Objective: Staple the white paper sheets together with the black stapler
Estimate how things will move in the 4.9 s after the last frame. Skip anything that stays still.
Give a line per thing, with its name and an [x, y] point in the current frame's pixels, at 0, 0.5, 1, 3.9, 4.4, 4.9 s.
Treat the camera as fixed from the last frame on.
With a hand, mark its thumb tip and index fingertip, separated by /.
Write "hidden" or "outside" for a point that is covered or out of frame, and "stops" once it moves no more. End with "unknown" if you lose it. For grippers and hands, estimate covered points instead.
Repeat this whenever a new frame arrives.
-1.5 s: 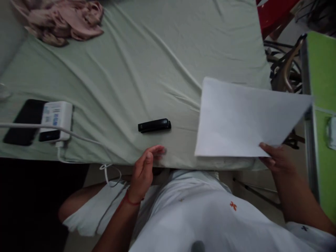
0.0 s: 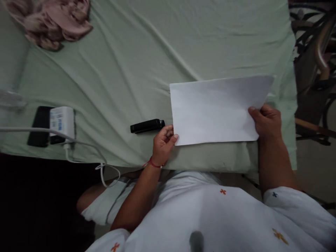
stack of white paper sheets: [216, 112] [221, 108] [223, 102] [230, 124] [220, 101] [207, 106]
left hand: [180, 133]/[178, 128] [182, 132]/[179, 139] [183, 132]/[180, 140] [186, 133]/[188, 130] [179, 118]/[184, 117] [187, 132]/[183, 134]
right hand: [247, 109]/[247, 106] [253, 104]/[254, 105] [257, 104]/[257, 103] unknown

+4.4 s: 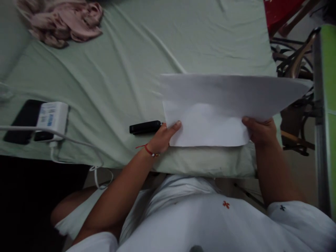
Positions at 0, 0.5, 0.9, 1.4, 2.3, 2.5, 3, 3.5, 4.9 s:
stack of white paper sheets: [218, 109] [206, 112] [206, 109] [208, 107] [208, 103] [209, 103] [216, 98] [201, 103] [199, 103]
left hand: [181, 120]/[185, 121] [187, 135]/[182, 138] [190, 138]/[182, 138] [185, 133]/[180, 141] [184, 132]/[177, 137] [181, 133]/[174, 138] [150, 133]/[153, 133] [151, 126]/[154, 119] [153, 133]/[156, 121]
right hand: [242, 119]/[248, 112] [236, 115]/[235, 116] [235, 117]/[236, 119] [238, 115]/[239, 116] [230, 125]/[233, 129] [231, 124]/[236, 128] [237, 123]/[244, 126] [221, 124]/[229, 127] [216, 122]/[222, 125]

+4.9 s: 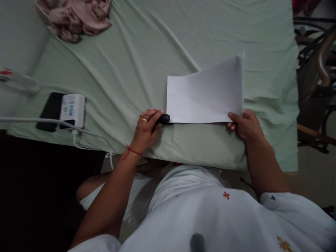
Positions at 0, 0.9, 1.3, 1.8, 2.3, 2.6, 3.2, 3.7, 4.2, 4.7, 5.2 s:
stack of white paper sheets: [207, 94] [204, 95] [191, 113] [195, 112] [204, 105] [206, 102] [208, 98] [208, 97] [208, 97] [206, 102] [207, 102]
black stapler: [156, 119] [133, 116] stops
left hand: [162, 124]/[165, 113] [151, 122]/[165, 123] [170, 129]/[171, 129] [170, 133]/[172, 134] [165, 126]/[164, 138] [170, 130]/[167, 141] [168, 130]/[169, 143] [171, 133]/[168, 141] [169, 134]/[167, 138] [167, 129]/[166, 139] [167, 130]/[167, 140]
right hand: [225, 113]/[232, 117] [232, 118]/[236, 124] [228, 119]/[226, 119] [229, 115]/[229, 114] [232, 110]/[232, 108] [233, 109]/[234, 108] stops

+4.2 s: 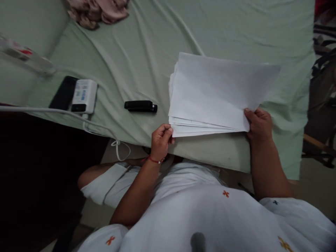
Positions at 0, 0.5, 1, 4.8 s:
stack of white paper sheets: [218, 95] [216, 100] [216, 100] [225, 115]
left hand: [175, 127]/[172, 131] [174, 123]/[171, 133] [174, 123]/[171, 134] [180, 117]/[177, 118]
right hand: [243, 109]/[243, 108] [242, 110]/[242, 109] [242, 110]/[243, 109] [234, 122]/[239, 114]

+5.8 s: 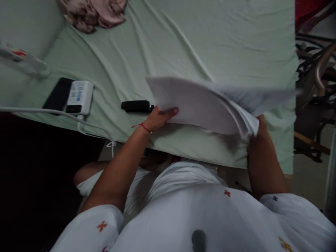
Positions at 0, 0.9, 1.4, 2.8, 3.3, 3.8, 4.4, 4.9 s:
stack of white paper sheets: [210, 105] [215, 109] [211, 93] [203, 94] [201, 96] [200, 96] [198, 96] [198, 98]
left hand: [178, 109]/[177, 105] [178, 117]/[173, 112] [180, 118]/[175, 108] [177, 120]/[171, 127] [180, 124]/[170, 127] [181, 126]/[172, 127] [178, 124]/[172, 126] [174, 119]/[168, 125]
right hand: [234, 110]/[230, 112] [238, 119]/[243, 112] [238, 116]/[247, 106] [222, 110]/[227, 110] [221, 114]/[226, 114] [220, 112]/[225, 112] [223, 114]/[227, 115] [219, 118]/[226, 122]

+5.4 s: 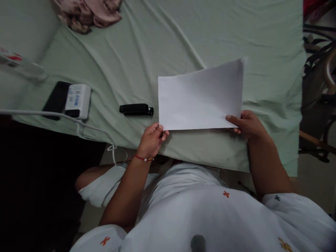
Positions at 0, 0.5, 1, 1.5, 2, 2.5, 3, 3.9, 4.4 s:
stack of white paper sheets: [201, 99] [200, 101] [200, 90] [194, 90] [193, 88] [193, 92] [218, 90] [200, 110] [199, 108]
left hand: [168, 124]/[163, 129] [168, 123]/[161, 129] [157, 121]/[154, 122] [133, 109]/[134, 100] [141, 109]/[142, 103] [146, 111]/[146, 105] [141, 125]/[145, 119] unknown
right hand: [224, 118]/[230, 123] [222, 119]/[229, 124] [224, 115]/[231, 119] [213, 110]/[222, 114] [211, 109]/[218, 113] [210, 112]/[215, 115] [236, 120]/[242, 126] [230, 117]/[231, 118] [230, 115]/[232, 116]

